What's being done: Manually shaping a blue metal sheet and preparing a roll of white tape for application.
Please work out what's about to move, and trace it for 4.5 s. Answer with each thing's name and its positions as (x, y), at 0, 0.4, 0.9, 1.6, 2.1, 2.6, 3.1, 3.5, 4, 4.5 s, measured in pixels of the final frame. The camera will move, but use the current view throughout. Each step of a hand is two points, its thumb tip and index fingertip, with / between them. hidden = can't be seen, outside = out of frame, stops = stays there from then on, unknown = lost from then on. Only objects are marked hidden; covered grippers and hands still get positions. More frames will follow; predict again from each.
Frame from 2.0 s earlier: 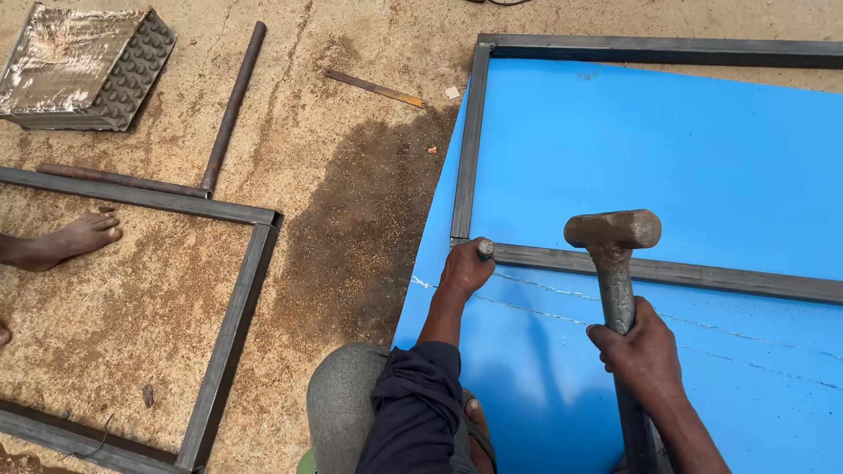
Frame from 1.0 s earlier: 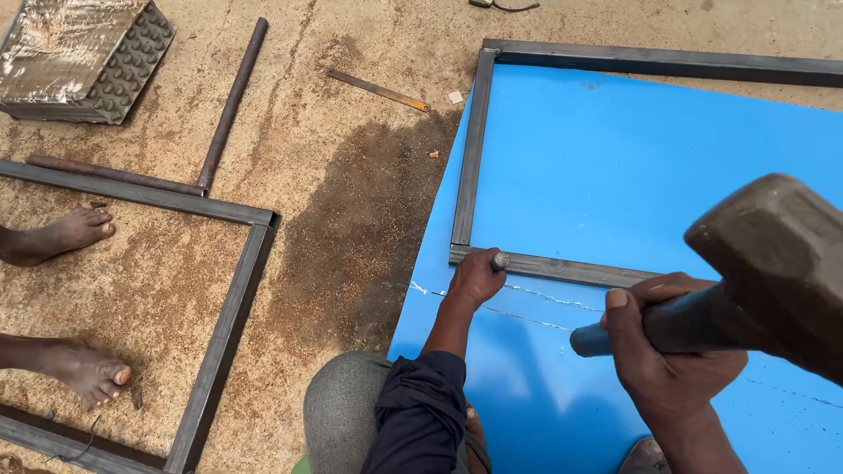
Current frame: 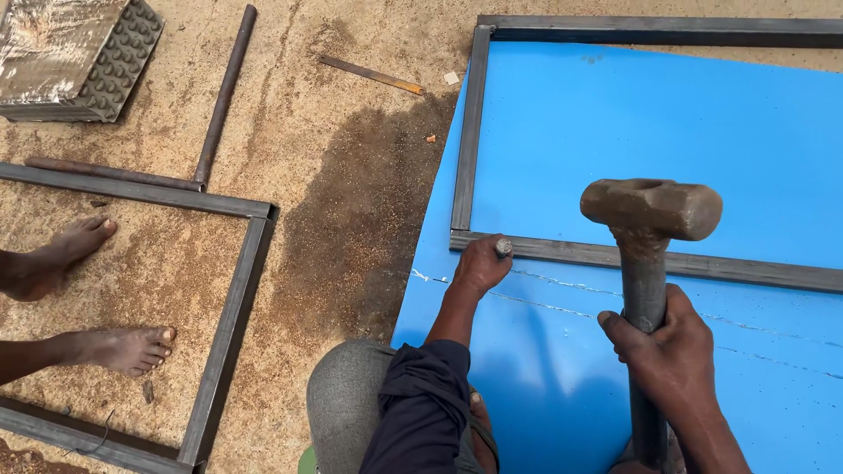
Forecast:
metal-handled sledge hammer: (643, 261) (542, 275) (605, 281) (590, 285) (729, 263) (574, 282) (638, 262) (528, 267) (695, 244) (588, 261)
steel chisel: (502, 250) (498, 258) (477, 241) (482, 242) (490, 248) (487, 251) (480, 239) (482, 252) (484, 249) (481, 236)
left hand: (510, 256)/(509, 247) (507, 266)/(511, 250) (488, 249)/(489, 243) (490, 251)/(493, 250) (495, 258)/(494, 250) (492, 259)/(493, 252) (489, 248)/(491, 242) (493, 262)/(492, 253) (492, 252)/(490, 240) (490, 251)/(490, 244)
right hand: (604, 319)/(631, 312) (560, 321)/(578, 311) (582, 333)/(604, 329) (573, 339)/(593, 332) (636, 306)/(671, 298) (560, 339)/(576, 327) (596, 314)/(623, 306) (549, 313)/(564, 300) (623, 302)/(658, 292) (565, 314)/(587, 303)

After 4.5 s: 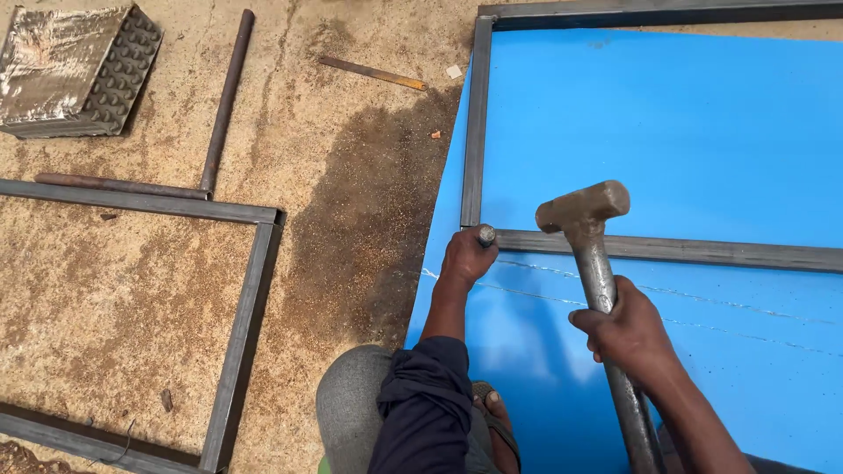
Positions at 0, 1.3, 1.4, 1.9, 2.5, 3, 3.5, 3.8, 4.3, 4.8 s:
metal-handled sledge hammer: (593, 261) (591, 256) (586, 259) (598, 260) (549, 258) (572, 275) (567, 276) (571, 272) (568, 272) (536, 263)
steel chisel: (485, 237) (465, 237) (466, 238) (470, 242) (470, 241) (463, 236) (466, 235) (466, 237) (469, 242) (483, 245)
left hand: (494, 253)/(494, 245) (478, 245)/(479, 241) (479, 246)/(480, 243) (479, 252)/(481, 248) (481, 248)/(483, 234) (472, 243)/(473, 235) (476, 241)/(475, 235) (477, 243)/(477, 235) (477, 248)/(478, 238) (485, 260)/(487, 245)
right hand: (571, 315)/(594, 303) (577, 313)/(602, 296) (575, 315)/(599, 289) (570, 310)/(601, 293) (553, 324)/(570, 305) (564, 337)/(585, 320) (562, 337)/(581, 315) (561, 335)/(582, 313) (554, 333)/(578, 318) (546, 305)/(563, 278)

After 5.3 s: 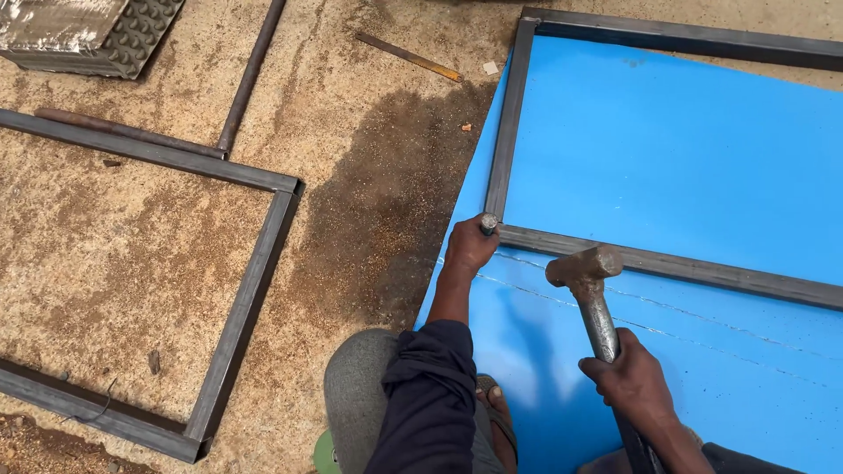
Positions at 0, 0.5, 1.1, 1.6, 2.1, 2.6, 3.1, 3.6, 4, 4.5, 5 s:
metal-handled sledge hammer: (591, 303) (752, 271) (578, 296) (733, 243) (576, 269) (578, 273) (582, 271) (618, 257) (545, 253) (543, 333) (550, 349)
steel chisel: (487, 225) (501, 243) (481, 227) (484, 232) (468, 225) (481, 230) (479, 230) (485, 231) (487, 235) (457, 220) (460, 224)
left hand: (497, 233)/(495, 228) (500, 252)/(504, 236) (491, 232)/(489, 222) (490, 240)/(490, 227) (483, 230)/(485, 227) (491, 236)/(490, 230) (488, 242)/(491, 237) (493, 237)/(492, 230) (494, 244)/(494, 226) (470, 230)/(469, 225) (471, 235)/(470, 228)
right hand: (583, 365)/(602, 352) (619, 269)/(645, 282) (560, 352)/(578, 346) (612, 284)/(645, 281) (566, 325)/(586, 312) (566, 330)/(588, 316) (567, 327)/(588, 321) (584, 311)/(612, 307) (540, 292)/(562, 279) (546, 364)/(560, 358) (548, 383)/(560, 379)

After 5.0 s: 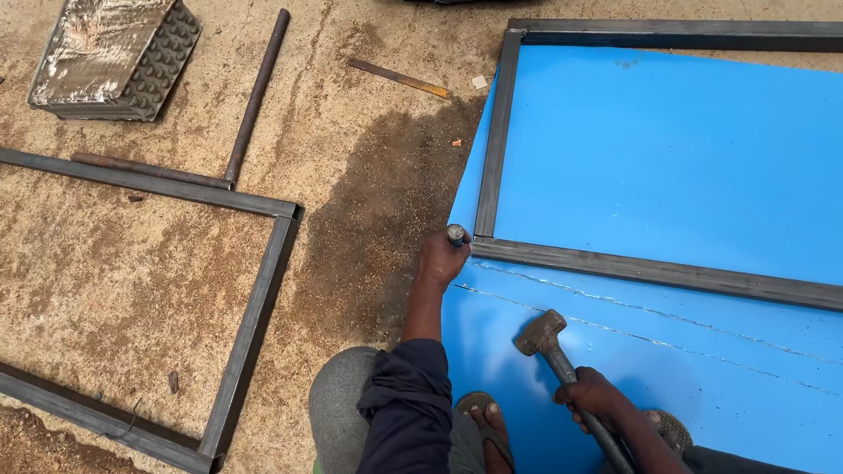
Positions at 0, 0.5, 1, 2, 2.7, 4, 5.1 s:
metal-handled sledge hammer: (557, 361) (550, 352) (583, 263) (586, 267) (582, 261) (702, 296) (577, 259)
steel chisel: (456, 237) (454, 241) (471, 243) (478, 244) (466, 242) (473, 249) (455, 241)
left hand: (468, 248)/(467, 240) (466, 250)/(466, 243) (477, 249)/(474, 238) (485, 255)/(484, 243) (476, 249)/(477, 243) (483, 254)/(482, 246) (466, 249)/(467, 242)
right hand: (555, 396)/(569, 391) (547, 385)/(560, 379) (528, 283)/(557, 260) (551, 328)/(584, 316) (569, 327)/(593, 311) (599, 307)/(621, 316) (563, 314)/(586, 298)

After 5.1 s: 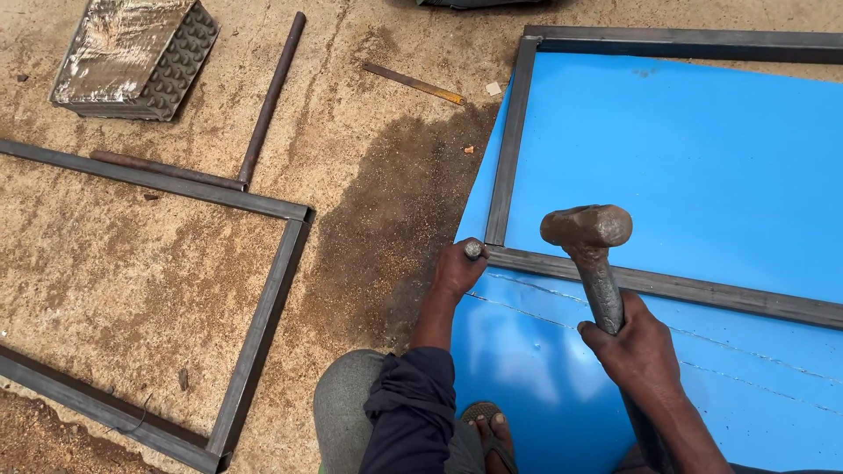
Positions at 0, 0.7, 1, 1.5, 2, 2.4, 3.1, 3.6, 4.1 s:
metal-handled sledge hammer: (597, 274) (535, 282) (558, 302) (574, 290) (575, 290) (573, 287) (524, 291) (567, 294) (555, 298)
steel chisel: (472, 252) (472, 247) (467, 240) (464, 242) (468, 242) (472, 245) (478, 267) (468, 243) (470, 244)
left hand: (483, 259)/(484, 252) (487, 255)/(485, 250) (475, 250)/(470, 238) (473, 252)/(469, 242) (478, 253)/(474, 244) (479, 255)/(474, 246) (483, 264)/(478, 249) (476, 255)/(469, 243) (477, 254)/(472, 243)
right hand: (582, 330)/(605, 314) (545, 326)/(559, 311) (561, 368)/(576, 352) (569, 349)/(591, 329) (569, 350)/(591, 332) (568, 350)/(589, 334) (540, 336)/(554, 313) (563, 354)/(580, 338) (558, 359)/(574, 340)

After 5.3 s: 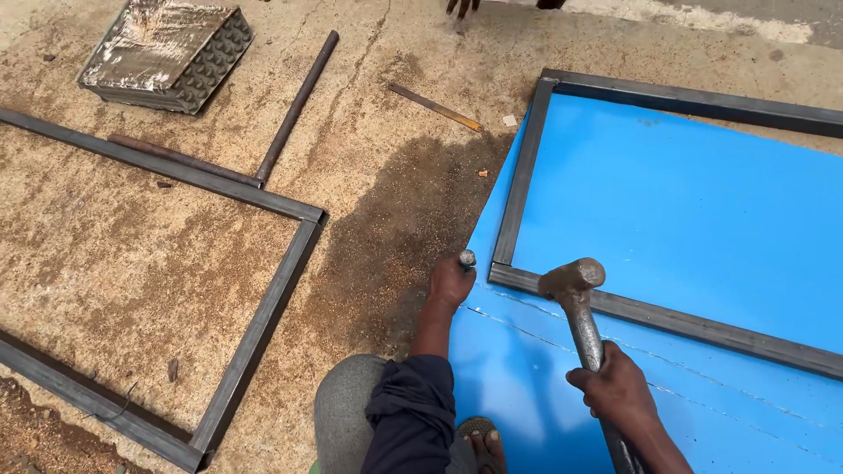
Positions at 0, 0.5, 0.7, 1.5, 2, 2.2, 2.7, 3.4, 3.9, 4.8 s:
metal-handled sledge hammer: (581, 317) (575, 318) (573, 316) (660, 294) (580, 324) (582, 318) (655, 295) (563, 316) (569, 310) (518, 305)
steel chisel: (466, 261) (466, 260) (463, 259) (475, 273) (467, 269) (467, 269) (472, 272) (450, 266) (457, 262) (459, 261)
right hand: (569, 375)/(586, 364) (569, 379)/(589, 365) (569, 375)/(591, 356) (566, 301)/(585, 303) (567, 378)/(584, 367) (569, 374)/(587, 359) (608, 337)/(640, 336) (564, 373)/(584, 359) (562, 371)/(583, 358) (536, 356)/(549, 336)

